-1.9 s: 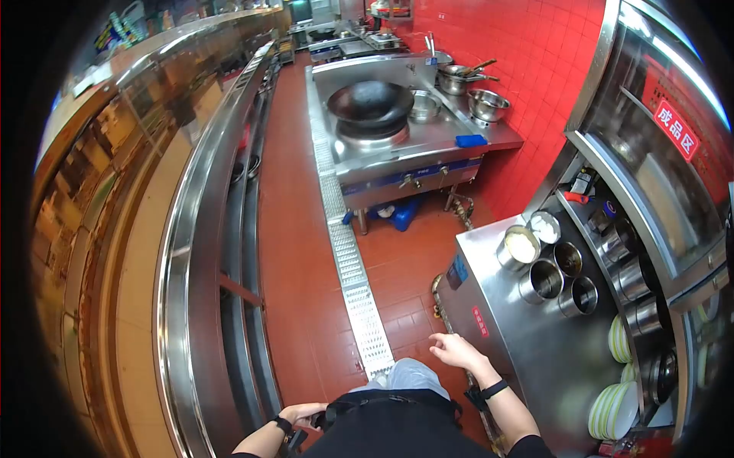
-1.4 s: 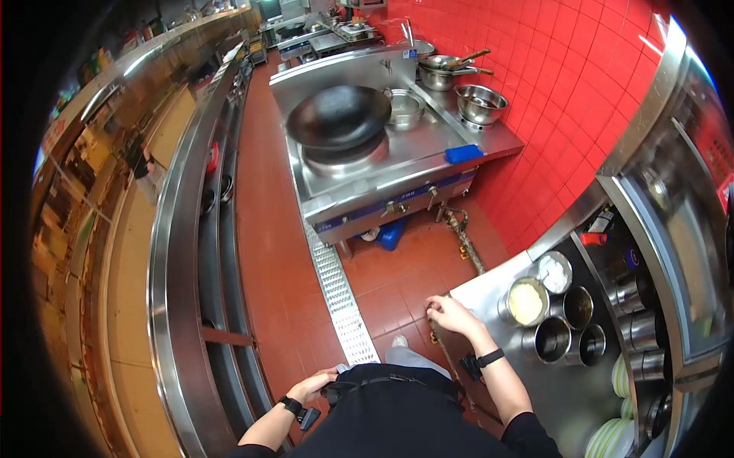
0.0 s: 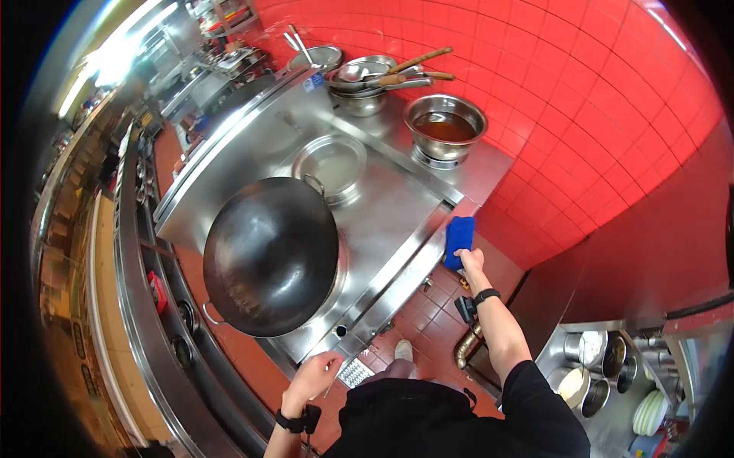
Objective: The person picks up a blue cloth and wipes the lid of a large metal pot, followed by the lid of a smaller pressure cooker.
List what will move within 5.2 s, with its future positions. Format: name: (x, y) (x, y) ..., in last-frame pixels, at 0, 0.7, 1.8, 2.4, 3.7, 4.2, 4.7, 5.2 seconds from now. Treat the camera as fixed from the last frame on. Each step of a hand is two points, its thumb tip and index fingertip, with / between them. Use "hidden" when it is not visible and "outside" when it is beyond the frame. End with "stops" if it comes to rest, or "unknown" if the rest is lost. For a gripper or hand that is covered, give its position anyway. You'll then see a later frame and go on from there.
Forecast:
blue cloth: (460, 239) (529, 435) outside hidden hidden hidden hidden hidden
left hand: (341, 362)/(341, 360) (501, 380)/(505, 369) outside unknown
right hand: (457, 252)/(463, 253) (530, 443)/(545, 430) outside unknown

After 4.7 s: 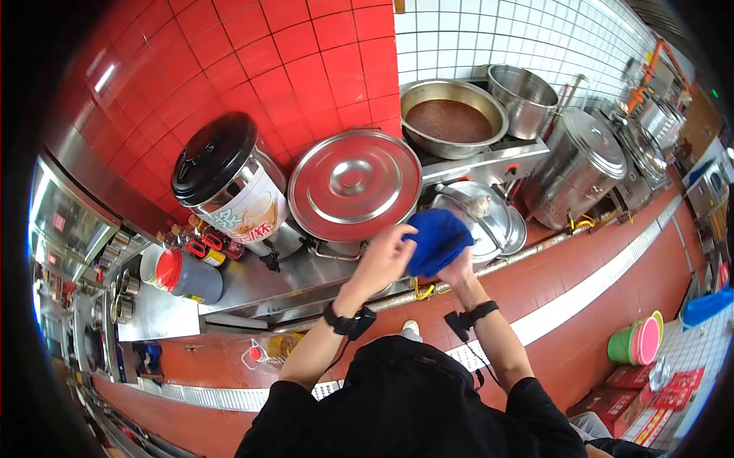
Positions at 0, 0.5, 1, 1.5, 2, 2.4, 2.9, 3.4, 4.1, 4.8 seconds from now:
blue cloth: (437, 240) (424, 198) (422, 197) (406, 176) (416, 196) (424, 197) (425, 203) (416, 237) (408, 240) (403, 246)
left hand: (413, 244)/(413, 231) (314, 237)/(310, 244) (301, 242)/(302, 253) (293, 253)/(298, 263) (293, 254)/(299, 263) (292, 253)/(300, 262) (302, 234)/(303, 245) (297, 246)/(301, 254) (300, 244)/(307, 249) (302, 242)/(310, 248)
right hand: (457, 222)/(434, 216) (430, 189)/(415, 188) (428, 188)/(416, 183) (402, 162)/(390, 170) (410, 210)/(412, 193) (424, 198)/(422, 185) (423, 197)/(426, 186) (416, 220)/(414, 220) (414, 223)/(412, 218) (408, 224)/(402, 225)

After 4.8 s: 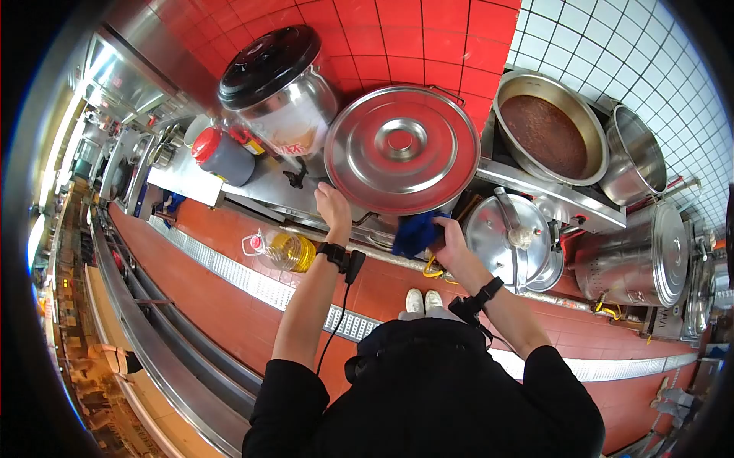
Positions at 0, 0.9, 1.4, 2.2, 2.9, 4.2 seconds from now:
blue cloth: (416, 234) (436, 229) (408, 179) (414, 171) (360, 167) (392, 116)
left hand: (319, 181)/(328, 188) (321, 180)/(328, 188) (332, 176)/(326, 181) (333, 177)/(330, 176) (341, 178)/(326, 177) (338, 182)/(318, 176)
right hand: (433, 217)/(429, 214) (460, 213)/(453, 209) (400, 213)/(389, 196) (411, 204)/(389, 197) (336, 142)/(332, 135) (382, 97)/(387, 89)

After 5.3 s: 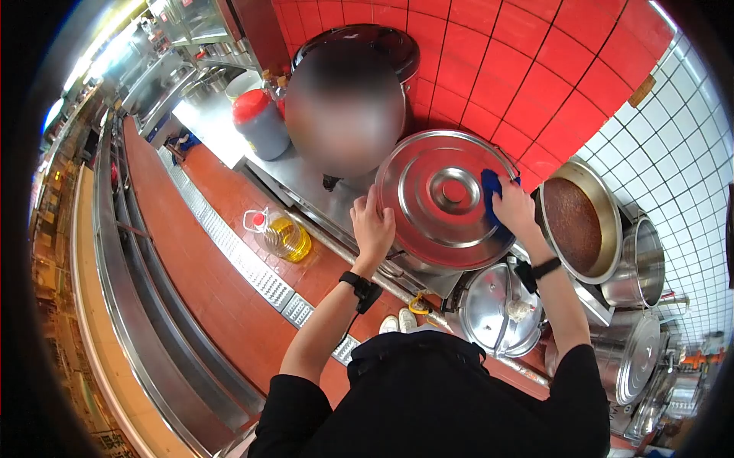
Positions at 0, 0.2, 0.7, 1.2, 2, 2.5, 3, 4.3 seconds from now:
blue cloth: (492, 197) (473, 161) (430, 184) (465, 190) (443, 208) (480, 235) (449, 200) (443, 189)
right hand: (497, 194)/(501, 180) (472, 158)/(473, 145) (424, 218)/(411, 208) (462, 173)/(466, 169) (434, 196)/(440, 186) (473, 223)/(470, 214) (440, 181)/(439, 175) (437, 159)/(435, 152)

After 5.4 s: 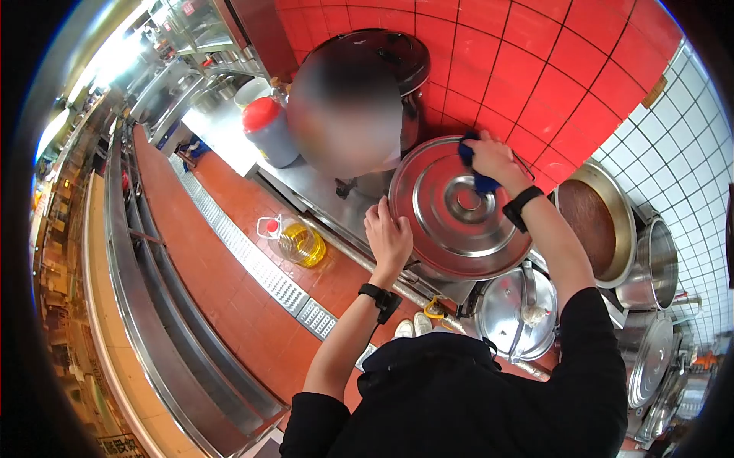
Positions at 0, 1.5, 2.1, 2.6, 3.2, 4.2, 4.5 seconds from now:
blue cloth: (476, 166) (486, 184) (460, 231) (530, 188) (481, 275) (547, 286) (540, 291)
left hand: (399, 219)/(384, 197) (400, 218)/(388, 193) (399, 218)/(388, 193) (401, 218)/(388, 194) (400, 217)/(385, 194) (533, 302)/(533, 281) (510, 281)/(494, 273)
right hand: (477, 158)/(466, 145) (479, 170)/(470, 155) (464, 271)/(447, 270) (528, 209)/(525, 206) (434, 284)/(430, 269) (572, 270)/(555, 259) (580, 293)/(563, 253)

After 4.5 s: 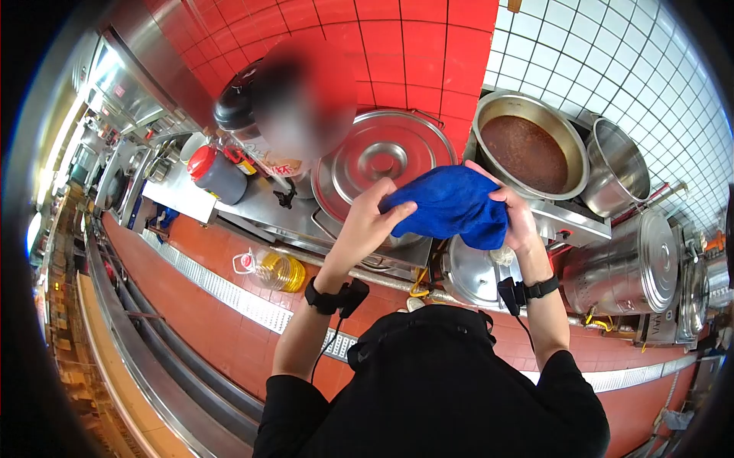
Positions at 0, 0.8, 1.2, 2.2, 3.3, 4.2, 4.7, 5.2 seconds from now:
blue cloth: (451, 205) (419, 239) (414, 236) (422, 212) (376, 193) (345, 185) (329, 191) (337, 161)
left hand: (411, 204)/(396, 204) (438, 210)/(449, 197) (396, 223)/(401, 212) (369, 220)/(378, 204) (352, 198)/(354, 184) (309, 201)/(304, 197) (319, 192)/(316, 197) (323, 193)/(317, 198)
right hand: (495, 191)/(466, 165) (456, 242)/(430, 198) (461, 248)/(466, 241) (461, 183)/(460, 193) (422, 165)/(388, 155) (347, 191)/(338, 162) (334, 196)/(321, 186) (329, 158)/(323, 147)

